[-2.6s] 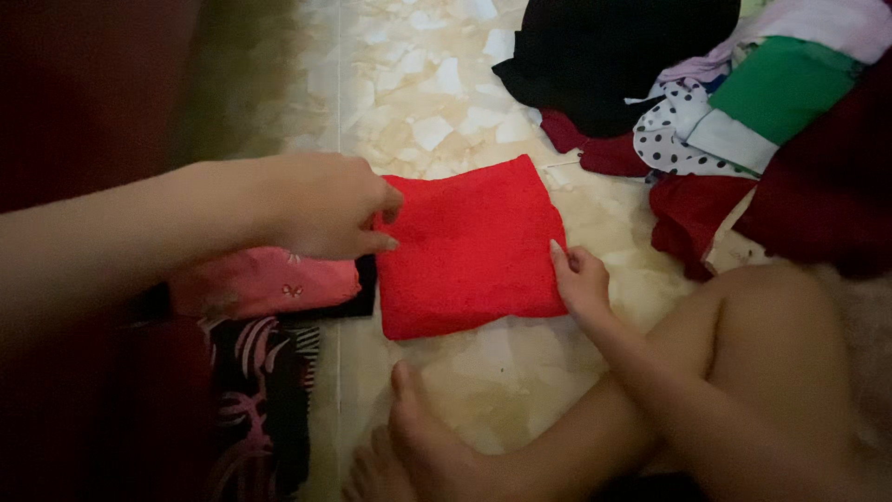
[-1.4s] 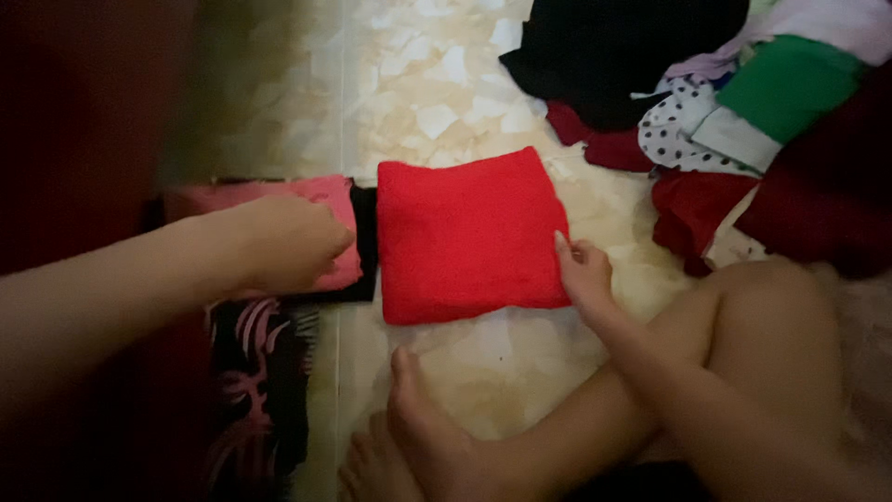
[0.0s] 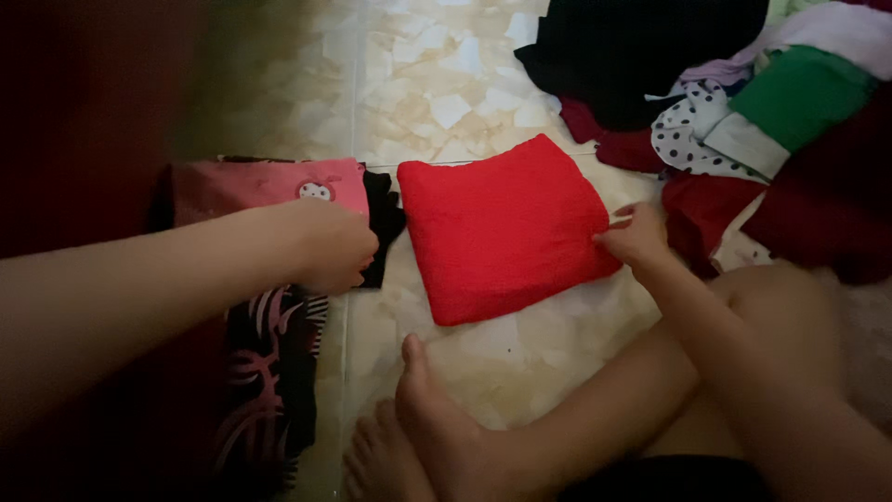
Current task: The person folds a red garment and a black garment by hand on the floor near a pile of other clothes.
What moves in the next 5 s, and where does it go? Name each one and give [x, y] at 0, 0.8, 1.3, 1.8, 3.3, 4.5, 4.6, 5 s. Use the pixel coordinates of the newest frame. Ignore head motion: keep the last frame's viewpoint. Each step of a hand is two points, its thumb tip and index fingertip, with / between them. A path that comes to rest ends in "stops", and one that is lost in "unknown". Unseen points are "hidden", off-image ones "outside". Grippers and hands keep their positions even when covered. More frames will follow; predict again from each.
left hand: [364, 276]/[342, 272] [368, 287]/[350, 279] [373, 289]/[352, 283] [376, 307]/[356, 293] [456, 272]/[448, 304] [472, 257]/[433, 265] [472, 260]/[432, 266] [471, 265]/[450, 287]
right hand: [592, 242]/[619, 216] [479, 279]/[484, 272] [472, 283]/[498, 296] [471, 267]/[487, 303] [444, 284]/[426, 302] [456, 297]/[466, 351] [452, 300]/[465, 355] [438, 306]/[460, 345]

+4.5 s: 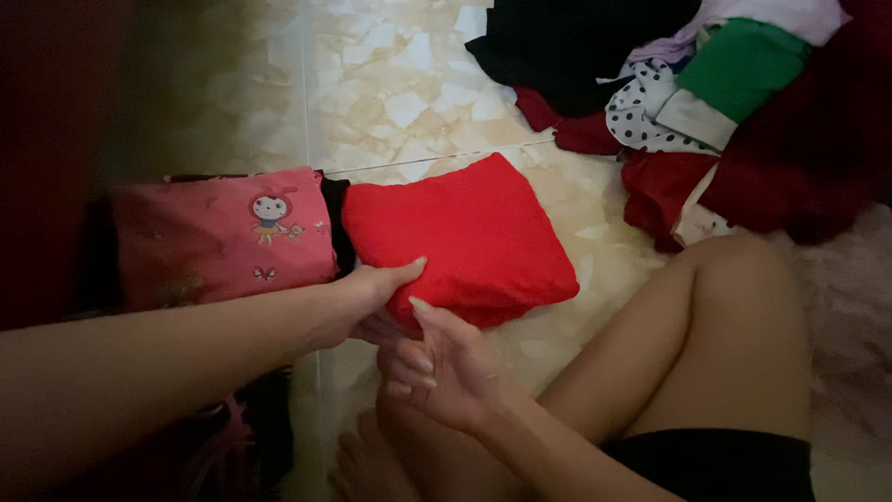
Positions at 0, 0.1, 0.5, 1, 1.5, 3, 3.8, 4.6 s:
left hand: [430, 264]/[394, 275] [430, 267]/[393, 276] [431, 272]/[414, 296] [430, 275]/[393, 283] [428, 261]/[395, 297] [425, 270]/[398, 278] [420, 276]/[394, 281] [428, 276]/[377, 288]
right hand: [415, 309]/[429, 364] [411, 313]/[429, 369] [396, 321]/[422, 359] [386, 337]/[414, 349] [386, 334]/[406, 328] [399, 325]/[401, 339] [400, 326]/[387, 331] [383, 309]/[341, 338]

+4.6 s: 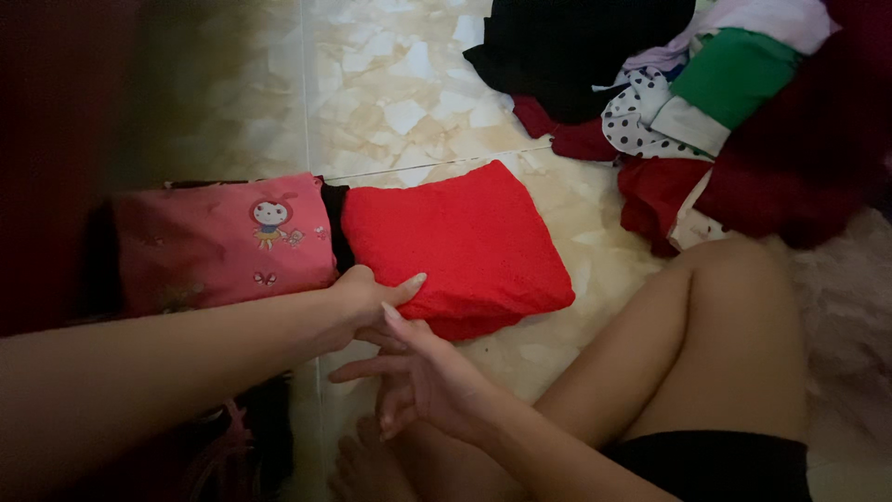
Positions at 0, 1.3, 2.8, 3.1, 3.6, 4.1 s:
red folded garment: [459, 248] [459, 247] [455, 171] [441, 168] [438, 172] [445, 173]
left hand: [430, 279]/[380, 291] [434, 269]/[391, 273] [418, 183]/[370, 185] [378, 219]/[344, 203] [425, 261]/[423, 218] [434, 262]/[418, 222]
right hand: [388, 310]/[345, 339] [446, 280]/[371, 318] [507, 175]/[539, 144] [513, 161]/[521, 129] [457, 221]/[447, 197] [469, 226]/[458, 201]

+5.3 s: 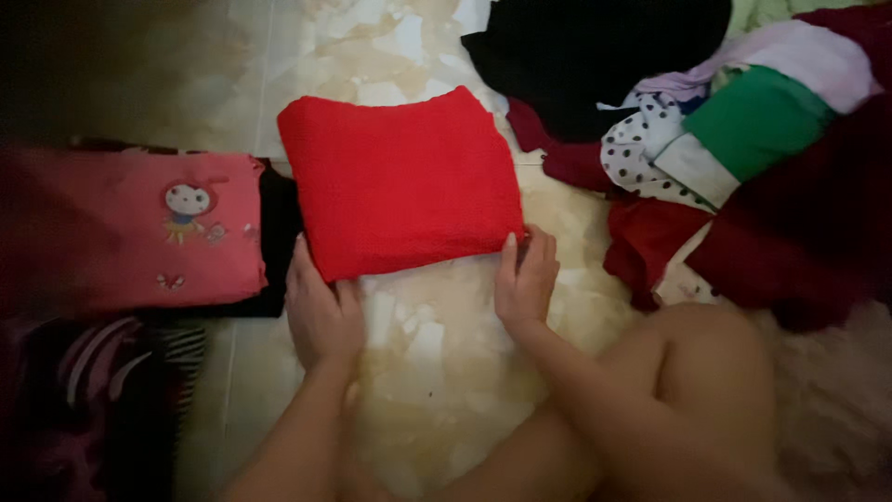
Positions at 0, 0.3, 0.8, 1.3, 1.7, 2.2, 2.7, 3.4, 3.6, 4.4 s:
left hand: [339, 278]/[298, 246] [343, 280]/[308, 246] [344, 278]/[307, 245] [342, 278]/[305, 248] [340, 279]/[304, 247] [335, 288]/[307, 250] [338, 287]/[308, 252] [332, 288]/[308, 252] [333, 285]/[303, 243] [344, 285]/[352, 236]
right hand: [513, 241]/[525, 233] [512, 240]/[524, 231] [506, 250]/[526, 224] [511, 247]/[531, 201] [486, 194]/[524, 183] [506, 212]/[514, 212] stops

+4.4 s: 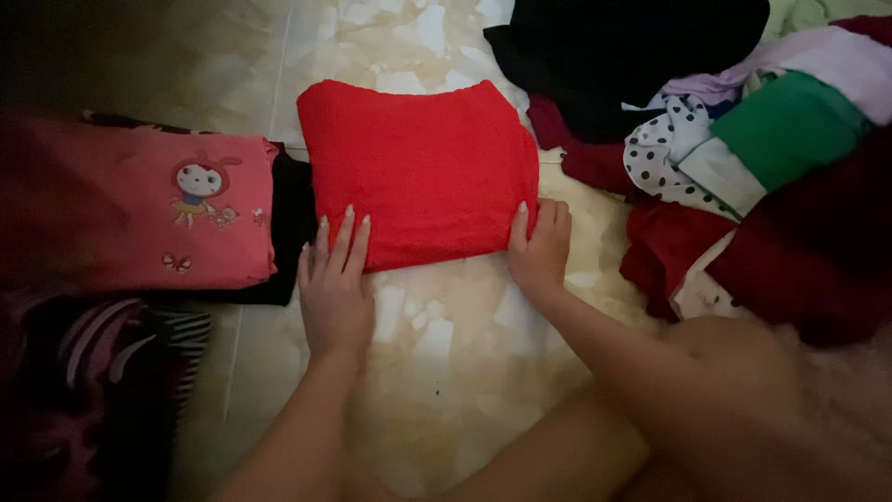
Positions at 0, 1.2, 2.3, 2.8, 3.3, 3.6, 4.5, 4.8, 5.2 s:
red folded garment: [421, 174] [421, 174] [115, 114] [109, 179] [128, 199] stops
black garment with floral panel: [622, 59] [622, 59] [622, 59] [622, 59] [622, 59] [622, 59] [499, 139] [495, 170] [467, 243]
left hand: [356, 275]/[368, 225] [339, 266]/[323, 232] [15, 178]/[6, 130] [93, 229]/[112, 251] [416, 244]/[418, 243] [467, 212]/[464, 209] [447, 230]/[429, 194] [454, 311]/[456, 291] [420, 305]/[392, 294]
right hand: [527, 210]/[533, 212] [459, 199]/[507, 161] [238, 195]/[252, 145] [376, 272]/[381, 235] [502, 215]/[503, 200] [577, 167]/[593, 136] [525, 223]/[502, 243] [468, 197]/[479, 216] [479, 305]/[523, 257]

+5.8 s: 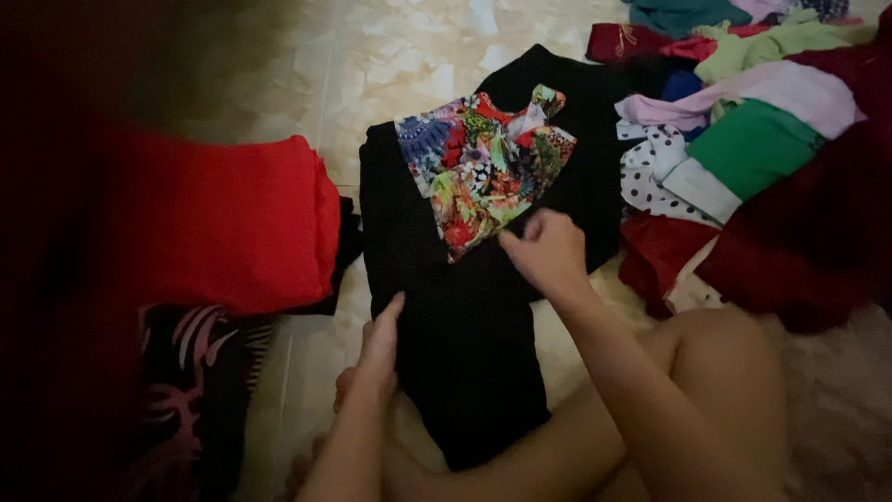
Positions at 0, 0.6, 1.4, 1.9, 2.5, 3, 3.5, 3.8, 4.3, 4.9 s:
black garment with floral panel: [467, 262] [472, 261] [476, 264] [478, 263] [479, 261] [479, 260] [489, 248] [497, 246] [519, 245] [528, 233]
left hand: [397, 302]/[368, 334] [411, 301]/[403, 316] [429, 300]/[410, 314] [443, 288]/[417, 309] [461, 280]/[429, 297] [506, 320]/[458, 304] [434, 251]/[424, 275] [428, 256]/[411, 267] [447, 199]/[412, 207] [483, 144]/[434, 134]
right hand: [491, 245]/[511, 258] [462, 275]/[461, 302] [482, 284]/[468, 300] [472, 281]/[463, 299] [488, 273]/[473, 292] [468, 267]/[472, 273] [532, 236]/[537, 232] [576, 238]/[587, 238] [613, 246]/[623, 263] [620, 236]/[633, 256]

